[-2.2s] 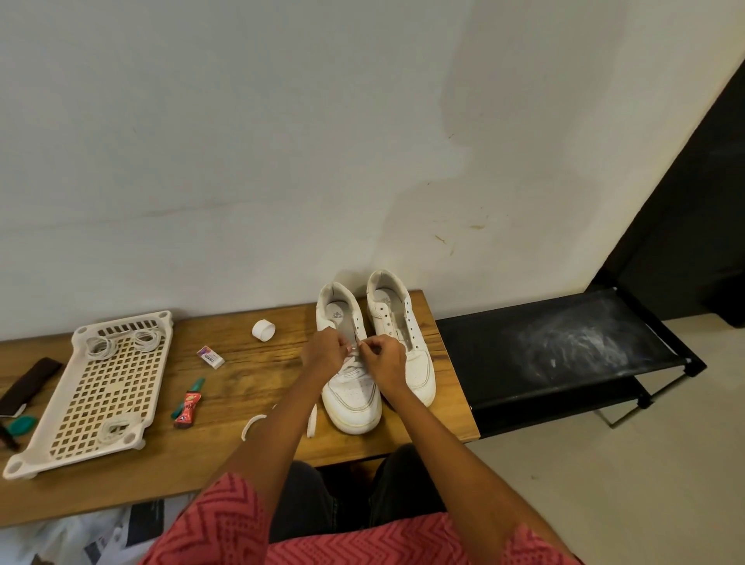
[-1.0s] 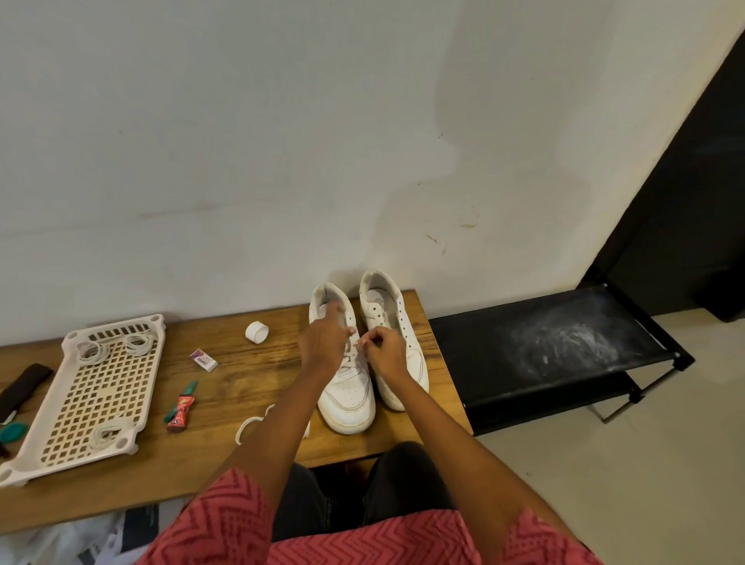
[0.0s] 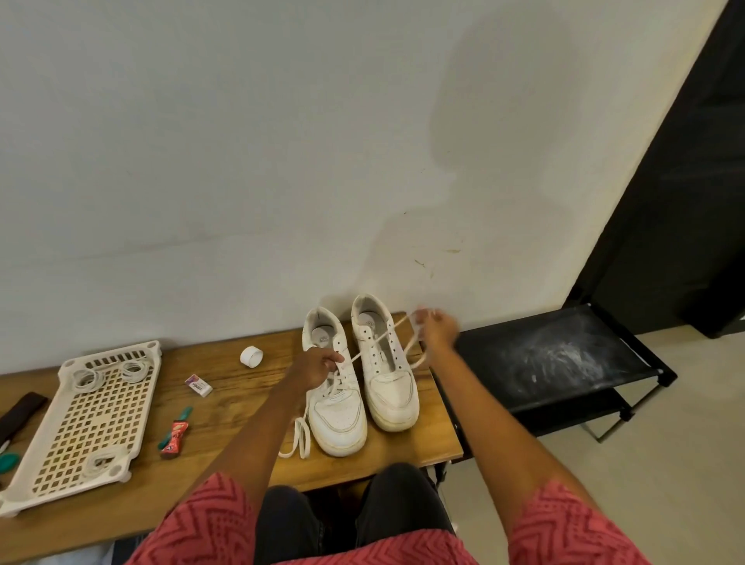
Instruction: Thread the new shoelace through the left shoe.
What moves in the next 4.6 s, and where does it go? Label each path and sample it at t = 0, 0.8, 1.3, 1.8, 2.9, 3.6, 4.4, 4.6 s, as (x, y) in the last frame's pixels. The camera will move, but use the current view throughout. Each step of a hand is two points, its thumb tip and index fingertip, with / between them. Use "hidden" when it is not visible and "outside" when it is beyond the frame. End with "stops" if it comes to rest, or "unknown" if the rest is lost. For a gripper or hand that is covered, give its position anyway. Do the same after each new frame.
white shoelace: (347, 362) (343, 370) (338, 372) (331, 358) (327, 375) (318, 375) (302, 373) (302, 390)
left hand: (322, 359)/(338, 361) (344, 361)/(332, 353) (319, 363)/(326, 354) (320, 360)/(327, 345) (316, 369)/(319, 355) (316, 366)/(316, 369) (177, 368)/(152, 371) (276, 359)/(268, 355)
right hand: (430, 310)/(424, 314) (348, 362)/(353, 365) (357, 356)/(363, 349) (331, 354)/(329, 350) (326, 362)/(322, 364) (324, 368)/(324, 359) (326, 373)/(327, 373) (324, 372)/(327, 375)

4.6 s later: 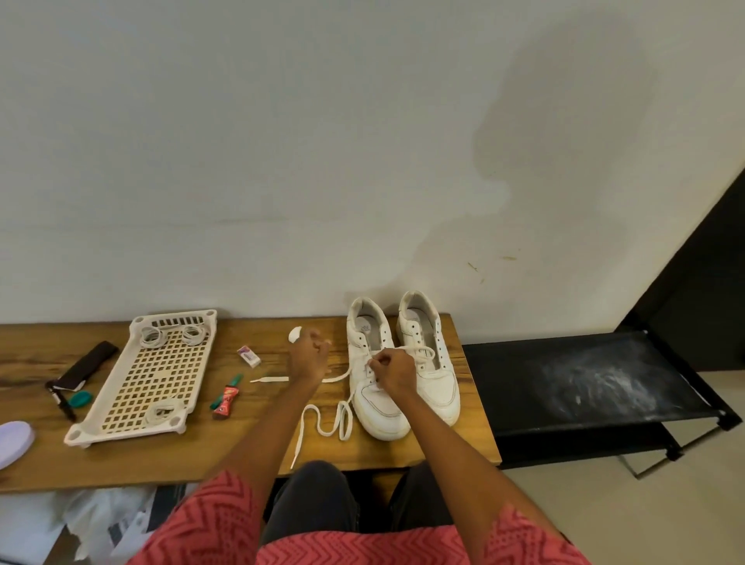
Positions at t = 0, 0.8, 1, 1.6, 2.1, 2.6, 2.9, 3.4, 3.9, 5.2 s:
white shoelace: (348, 375) (343, 358) (346, 376) (359, 364) (360, 367) (349, 405) (349, 404) (347, 408) (350, 403) (308, 357)
left hand: (328, 341)/(320, 337) (257, 363)/(252, 365) (328, 359)/(315, 350) (355, 359)/(355, 358) (363, 347)/(362, 363) (356, 355)/(366, 348) (353, 356)/(357, 345) (351, 391)/(354, 391) (359, 382)/(352, 373) (266, 349)/(273, 321)
right hand: (371, 361)/(372, 364) (372, 363)/(373, 367) (371, 363)/(373, 368) (371, 367)/(375, 371) (371, 368)/(375, 371) (372, 369)/(377, 373) (372, 368)/(375, 371) (375, 380)/(378, 364) (378, 385)/(380, 371) (362, 334)/(360, 338)

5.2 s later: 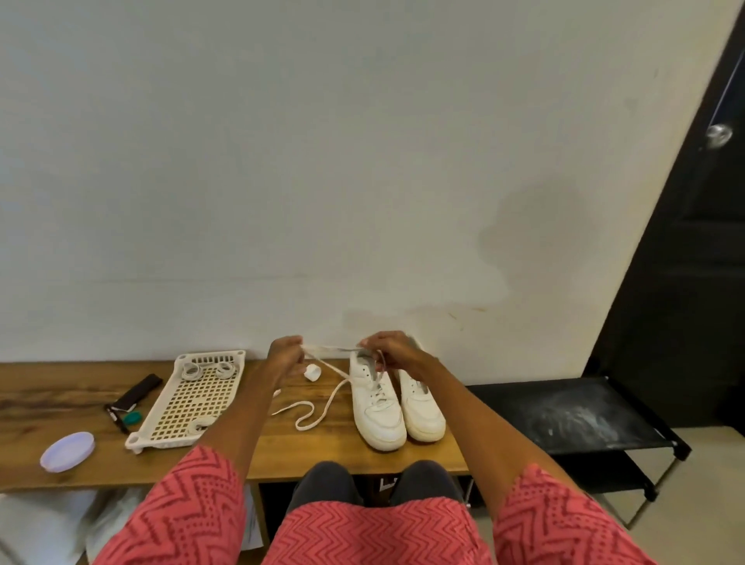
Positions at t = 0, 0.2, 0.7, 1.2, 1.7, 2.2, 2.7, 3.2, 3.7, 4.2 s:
white shoelace: (328, 366) (327, 359) (364, 379) (349, 412) (337, 384) (337, 390) (374, 391) (381, 389) (394, 371) (377, 386)
left hand: (298, 360)/(302, 343) (294, 383)/(296, 379) (356, 347)/(360, 352) (362, 377)/(364, 380) (371, 369)/(372, 374) stops
right hand: (367, 346)/(366, 349) (391, 343)/(390, 344) (364, 353)/(364, 359) (391, 380)/(389, 385) (375, 370)/(385, 374) (384, 374)/(384, 380) (385, 376)/(385, 379) (392, 374)/(389, 378) (486, 332)/(482, 327) (382, 381)/(387, 380)

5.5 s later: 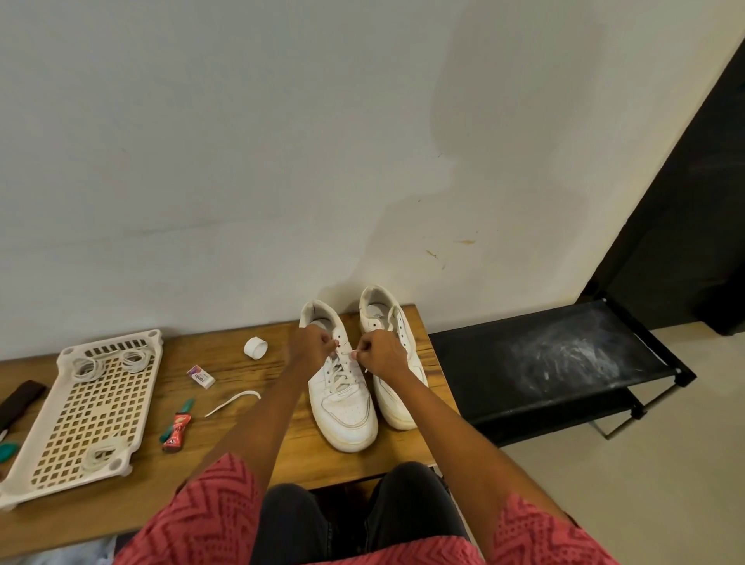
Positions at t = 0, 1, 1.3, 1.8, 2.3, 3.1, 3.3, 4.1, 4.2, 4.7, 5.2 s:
white shoelace: (341, 367) (336, 367) (337, 370) (337, 367) (334, 367) (342, 354) (304, 360) (327, 364) (325, 362) (274, 387) (237, 404)
left hand: (334, 340)/(331, 352) (317, 356)/(321, 343) (313, 362)/(313, 350) (313, 362)/(314, 346) (321, 355)/(317, 357) (300, 360)/(296, 362) (242, 369)/(244, 375) (311, 361)/(311, 362) (298, 361)/(297, 363) (226, 389)/(216, 380) (321, 357)/(314, 356)
right hand: (353, 352)/(359, 355) (328, 333)/(323, 329) (329, 344)/(324, 349) (324, 352)/(321, 349) (328, 349)/(324, 346) (329, 387)/(328, 388) (331, 393)/(328, 391) (327, 371)/(333, 389) stops

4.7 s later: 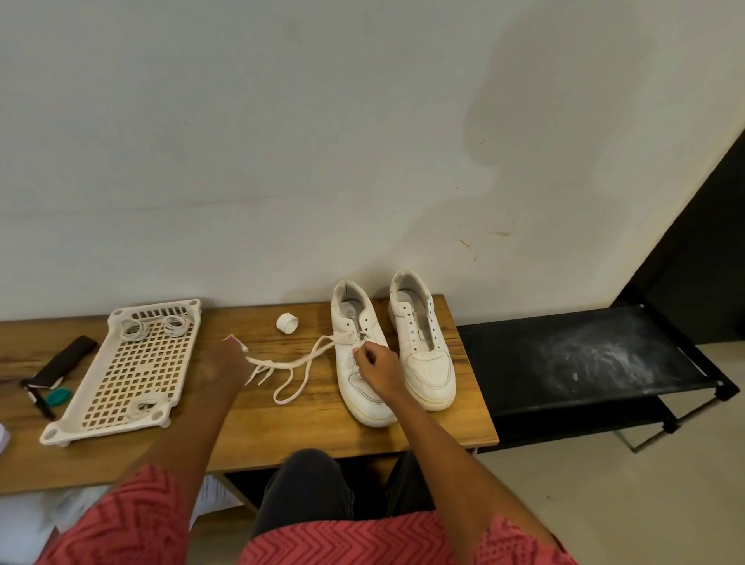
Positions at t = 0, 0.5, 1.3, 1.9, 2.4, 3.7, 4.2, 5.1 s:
white shoelace: (305, 359) (270, 370) (265, 379) (261, 378) (310, 360) (346, 351) (355, 350) (328, 361)
left hand: (260, 356)/(250, 348) (351, 334)/(344, 333) (347, 336)/(344, 328) (337, 331)/(336, 334) (320, 327)/(326, 326) (309, 320)/(327, 293) (330, 317)/(336, 302) (287, 350)/(291, 342)
right hand: (357, 352)/(362, 368) (356, 352)/(361, 366) (368, 338)/(371, 337) (360, 334)/(362, 340) (339, 347)/(338, 337) (324, 304)/(333, 298) (331, 310)/(329, 313) (388, 294)/(388, 296)

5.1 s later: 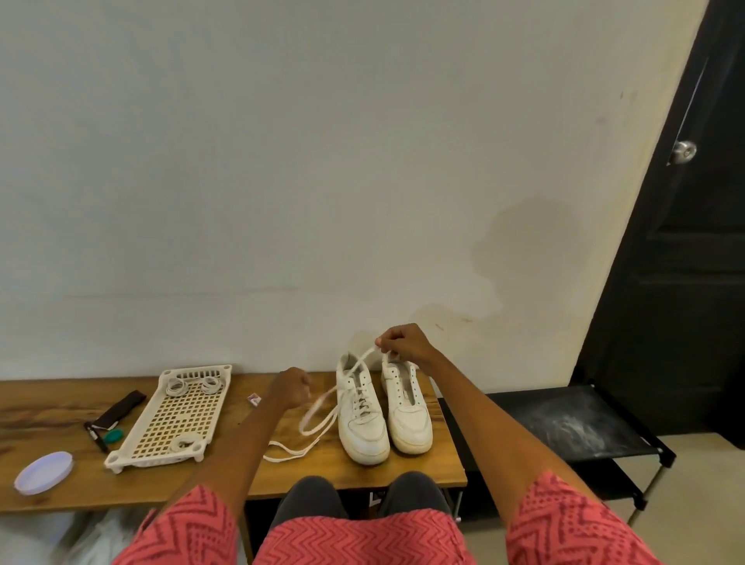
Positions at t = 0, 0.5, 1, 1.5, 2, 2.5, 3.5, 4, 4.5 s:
white shoelace: (338, 390) (354, 413) (361, 403) (359, 403) (361, 406) (361, 400) (363, 390) (378, 379) (363, 391)
left hand: (309, 386)/(311, 384) (354, 403)/(355, 405) (358, 385)/(360, 385) (356, 383)/(358, 386) (363, 375)/(363, 378) (370, 373)/(365, 384) stops
right hand: (378, 345)/(378, 348) (364, 404)/(367, 392) (367, 373)/(362, 374) (369, 374)/(369, 375) (373, 374)/(370, 373) (374, 376)/(370, 370) (372, 371)/(383, 378) (467, 347)/(462, 357) (369, 381)/(375, 384)

